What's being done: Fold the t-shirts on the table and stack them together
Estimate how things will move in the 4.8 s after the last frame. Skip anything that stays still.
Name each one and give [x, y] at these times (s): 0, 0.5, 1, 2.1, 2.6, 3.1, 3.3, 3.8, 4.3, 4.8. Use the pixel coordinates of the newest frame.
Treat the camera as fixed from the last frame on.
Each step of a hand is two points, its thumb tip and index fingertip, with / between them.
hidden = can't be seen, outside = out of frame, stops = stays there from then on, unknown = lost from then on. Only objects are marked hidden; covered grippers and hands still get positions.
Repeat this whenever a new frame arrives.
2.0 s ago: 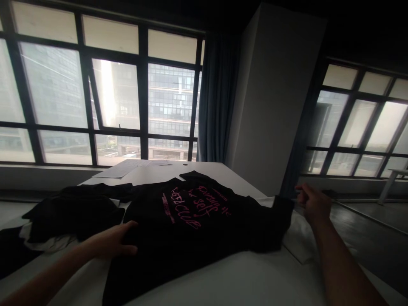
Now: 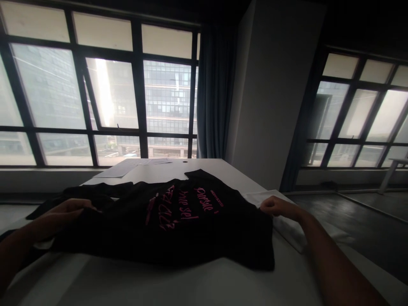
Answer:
black t-shirt with pink lettering: [178, 221] [173, 214] [171, 214] [176, 221] [175, 223] [175, 225] [173, 224] [171, 219] stops
right hand: [260, 210]/[269, 217] [254, 217]/[245, 210] [245, 222]/[228, 201] [262, 229]/[256, 217] unknown

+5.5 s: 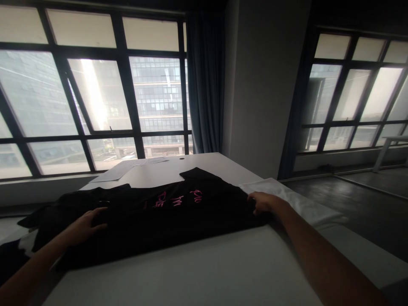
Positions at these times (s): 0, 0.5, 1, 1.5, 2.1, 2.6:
left hand: [106, 222]/[106, 208] [101, 217]/[100, 209] [107, 214]/[109, 216] [128, 192]/[131, 190] [130, 180]/[127, 182] [106, 198]/[107, 197]
right hand: [255, 216]/[248, 203] [245, 203]/[247, 200] [206, 187]/[203, 184] [198, 174]/[199, 173] [202, 174]/[199, 172] [230, 199]/[227, 191]

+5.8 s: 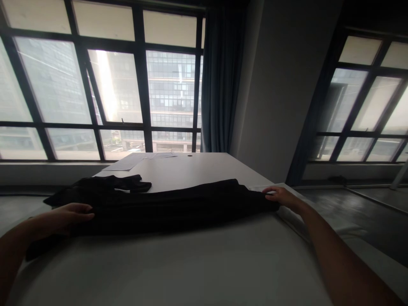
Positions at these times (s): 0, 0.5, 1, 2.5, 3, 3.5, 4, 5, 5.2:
black t-shirt with pink lettering: [178, 210] [178, 215] [179, 220] [179, 221] [181, 220] [177, 219] [178, 203] [172, 202] [194, 209]
right hand: [262, 198]/[261, 195] [269, 210]/[264, 202] [247, 202]/[246, 199] [233, 186]/[234, 185] [234, 195]/[234, 189] [234, 195]/[235, 194] [218, 152]/[219, 144] [202, 204]/[195, 207] [226, 202]/[219, 206]

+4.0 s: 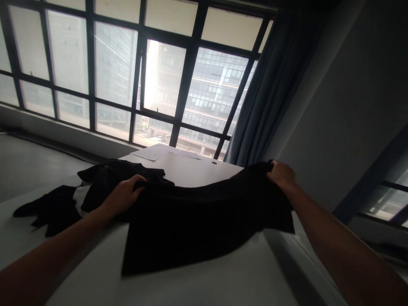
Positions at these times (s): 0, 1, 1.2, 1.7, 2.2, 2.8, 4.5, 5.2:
black t-shirt with pink lettering: [204, 221] [201, 221] [231, 245] [237, 251] [244, 255] [244, 256] [241, 246] [232, 235]
left hand: [144, 188]/[146, 183] [155, 235]/[156, 232] outside/[184, 301] [234, 296]/[251, 305] [250, 301]/[258, 305] [222, 277]/[235, 267] unknown
right hand: [262, 173]/[265, 163] [235, 236]/[226, 236] [269, 247]/[259, 248] [271, 253]/[264, 252] [287, 281]/[282, 275] outside/[298, 298] [288, 270]/[280, 269] [266, 252]/[262, 244]

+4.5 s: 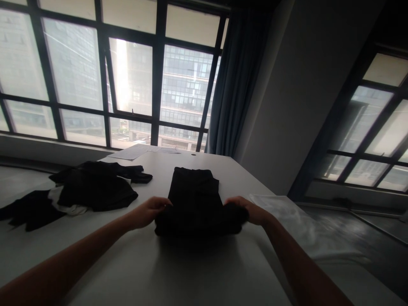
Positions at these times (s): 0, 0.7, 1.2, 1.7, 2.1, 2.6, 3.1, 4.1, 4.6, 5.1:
black t-shirt with pink lettering: [198, 206] [195, 202] [194, 201] [195, 203] [196, 210] [194, 209] [195, 207] [191, 209] [192, 209] [193, 213]
right hand: [224, 211]/[225, 214] [221, 209]/[220, 205] [224, 219]/[218, 208] [226, 233]/[224, 225] [226, 225]/[227, 221] [196, 215]/[198, 203] [203, 208]/[205, 199] [208, 181]/[210, 179] [213, 177]/[210, 175] [206, 175]/[205, 174]

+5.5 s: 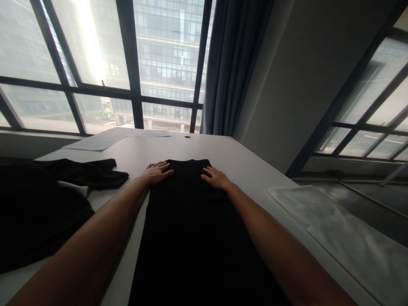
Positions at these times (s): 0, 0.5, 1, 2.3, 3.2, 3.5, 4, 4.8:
black t-shirt with pink lettering: [191, 225] [187, 224] [187, 224] [188, 204] [189, 208] [190, 208] [187, 212] [186, 231]
left hand: [173, 171]/[171, 165] [172, 170]/[171, 163] [184, 181]/[179, 171] [175, 251]/[183, 212] [162, 238]/[167, 209] [132, 231]/[151, 213] [132, 240]/[153, 232] [143, 215]/[144, 199]
right hand: [201, 175]/[203, 168] [202, 174]/[205, 167] [202, 171]/[205, 166] [208, 200]/[214, 184] [214, 214]/[213, 197] [235, 214]/[223, 197] [232, 219]/[219, 214] [222, 200]/[221, 195]

